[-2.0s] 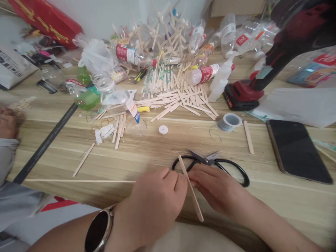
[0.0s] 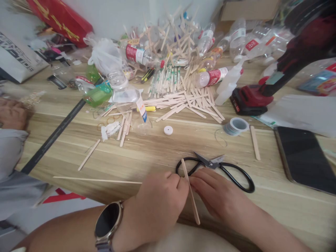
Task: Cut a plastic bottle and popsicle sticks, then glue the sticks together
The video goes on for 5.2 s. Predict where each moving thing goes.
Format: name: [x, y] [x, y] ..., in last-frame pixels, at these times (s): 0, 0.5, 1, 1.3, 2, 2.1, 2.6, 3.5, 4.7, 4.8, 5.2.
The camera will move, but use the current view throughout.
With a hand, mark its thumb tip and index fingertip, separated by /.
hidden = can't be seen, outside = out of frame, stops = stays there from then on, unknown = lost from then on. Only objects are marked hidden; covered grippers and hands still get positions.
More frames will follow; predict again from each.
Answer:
long thin bamboo skewer: [123, 182] [134, 183] [131, 183] [125, 182] [127, 184] [126, 185] [128, 187] [130, 183] [124, 184] [124, 183] [125, 181]
wooden popsicle stick: [191, 191] [194, 184] [188, 177] [186, 182] [187, 185] [187, 185] [186, 187] [183, 191] stops
left hand: [169, 191]/[178, 197] [171, 179]/[184, 185] [174, 178]/[180, 188] [168, 184]/[176, 192] [165, 193]/[175, 200] [165, 194]/[175, 201] [166, 197]/[176, 203] [169, 185]/[172, 196] [165, 188]/[172, 196] [166, 187]/[171, 197] [167, 190]/[175, 200]
right hand: [200, 183]/[190, 194] [195, 176]/[184, 176] [193, 180]/[186, 180] [191, 182]/[187, 188] [197, 187]/[189, 197] [197, 188]/[188, 197] [198, 191]/[188, 198] [187, 187]/[184, 197] [187, 186]/[183, 195] [186, 188]/[183, 196] [189, 188]/[188, 199]

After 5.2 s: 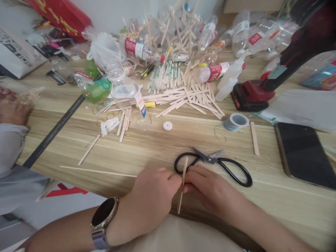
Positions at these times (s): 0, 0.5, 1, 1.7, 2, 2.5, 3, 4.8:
long thin bamboo skewer: [124, 175] [126, 176] [126, 177] [124, 192] [126, 200] [153, 186] [151, 179] [120, 142]
wooden popsicle stick: [183, 185] [182, 187] [180, 189] [179, 167] [179, 165] [182, 173] [179, 167] [158, 150]
left hand: [165, 184]/[173, 193] [166, 190]/[173, 196] [167, 191]/[173, 198] [172, 176]/[176, 183] [174, 175]/[176, 185] [182, 177]/[180, 192] [174, 172]/[174, 184] unknown
right hand: [186, 182]/[186, 192] [186, 184]/[186, 194] [186, 185]/[187, 195] [184, 180]/[181, 184] [185, 178]/[183, 188] [188, 185]/[185, 194] [190, 188]/[180, 181] [275, 67]/[306, 30]

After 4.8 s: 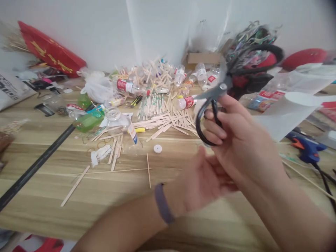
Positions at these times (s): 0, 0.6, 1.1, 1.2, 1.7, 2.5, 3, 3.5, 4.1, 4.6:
black-handled scissors: [225, 85] [229, 158] [223, 164] [223, 166] [220, 160] [197, 180] [195, 181] [195, 177] [194, 173] [191, 176]
wooden popsicle stick: hidden hidden hidden [171, 134] [185, 181] [178, 184] stops
right hand: [212, 114]/[218, 99] [227, 151]/[217, 157] [220, 160]/[207, 167] [219, 162]/[208, 170] [210, 160]/[202, 155] [194, 183]/[196, 183] [205, 184]/[196, 183] unknown

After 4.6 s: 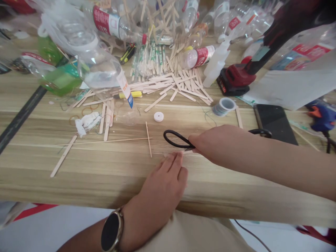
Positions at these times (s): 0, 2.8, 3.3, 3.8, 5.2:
black-handled scissors: [195, 146] [183, 156] [182, 157] [180, 158] [198, 162]
wooden popsicle stick: [182, 153] hidden hidden hidden [192, 150]
left hand: [182, 177]/[181, 169] [172, 186]/[164, 193] [173, 187]/[167, 193] [170, 186]/[168, 190] [172, 162]/[172, 154]
right hand: [203, 147]/[200, 149] [211, 161]/[200, 164] [209, 163]/[197, 167] [205, 159]/[200, 167] [213, 167]/[201, 166]

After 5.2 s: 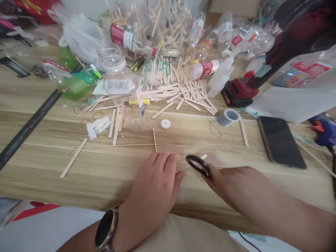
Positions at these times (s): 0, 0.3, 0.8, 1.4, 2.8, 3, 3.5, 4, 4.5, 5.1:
black-handled scissors: [204, 170] [205, 187] [204, 186] [212, 179] [207, 163] [205, 164] [201, 179] [207, 171] [211, 176] [208, 185]
wooden popsicle stick: [200, 159] [196, 165] [192, 163] [189, 164] [187, 148] [187, 150] [186, 159] [187, 160] [187, 160] [192, 163]
left hand: [179, 170]/[179, 161] [187, 178]/[190, 184] [185, 176]/[187, 183] [185, 172]/[184, 184] [182, 162]/[181, 172] [182, 165]/[181, 174] [182, 171]/[179, 182] [181, 172]/[180, 180] [180, 171]/[178, 181] [186, 175]/[185, 187]
right hand: [219, 176]/[207, 175] [230, 186]/[209, 180] [213, 178]/[196, 175] [201, 171]/[199, 193] [199, 159]/[196, 178] [200, 160]/[194, 173] [203, 167]/[195, 175] [199, 168]/[195, 185] [198, 168]/[203, 194] [209, 173]/[196, 171]

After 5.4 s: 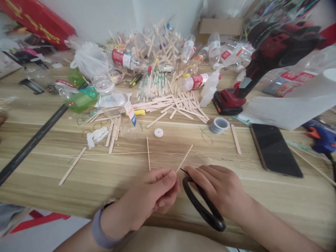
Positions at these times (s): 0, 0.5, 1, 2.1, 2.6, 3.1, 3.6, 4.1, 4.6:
black-handled scissors: [196, 189] [204, 182] [209, 186] [201, 185] [204, 188] [199, 185] [194, 186] [195, 180] [197, 180]
wooden popsicle stick: [180, 166] [185, 164] [176, 152] [182, 166] [182, 173] [179, 172] [178, 168] stops
left hand: [179, 171]/[173, 193] [179, 170]/[178, 189] [171, 163]/[178, 172] [178, 176]/[181, 187] [177, 183]/[180, 185] [173, 182]/[177, 186] [171, 181]/[176, 185] [169, 181]/[175, 183] [167, 180]/[174, 179]
right hand: [195, 176]/[184, 173] [192, 177]/[194, 191] [198, 180]/[201, 197] [190, 178]/[192, 189] [193, 183]/[198, 208] [189, 177]/[191, 195] [191, 176]/[186, 185] [186, 175]/[187, 193] [180, 176]/[194, 212]

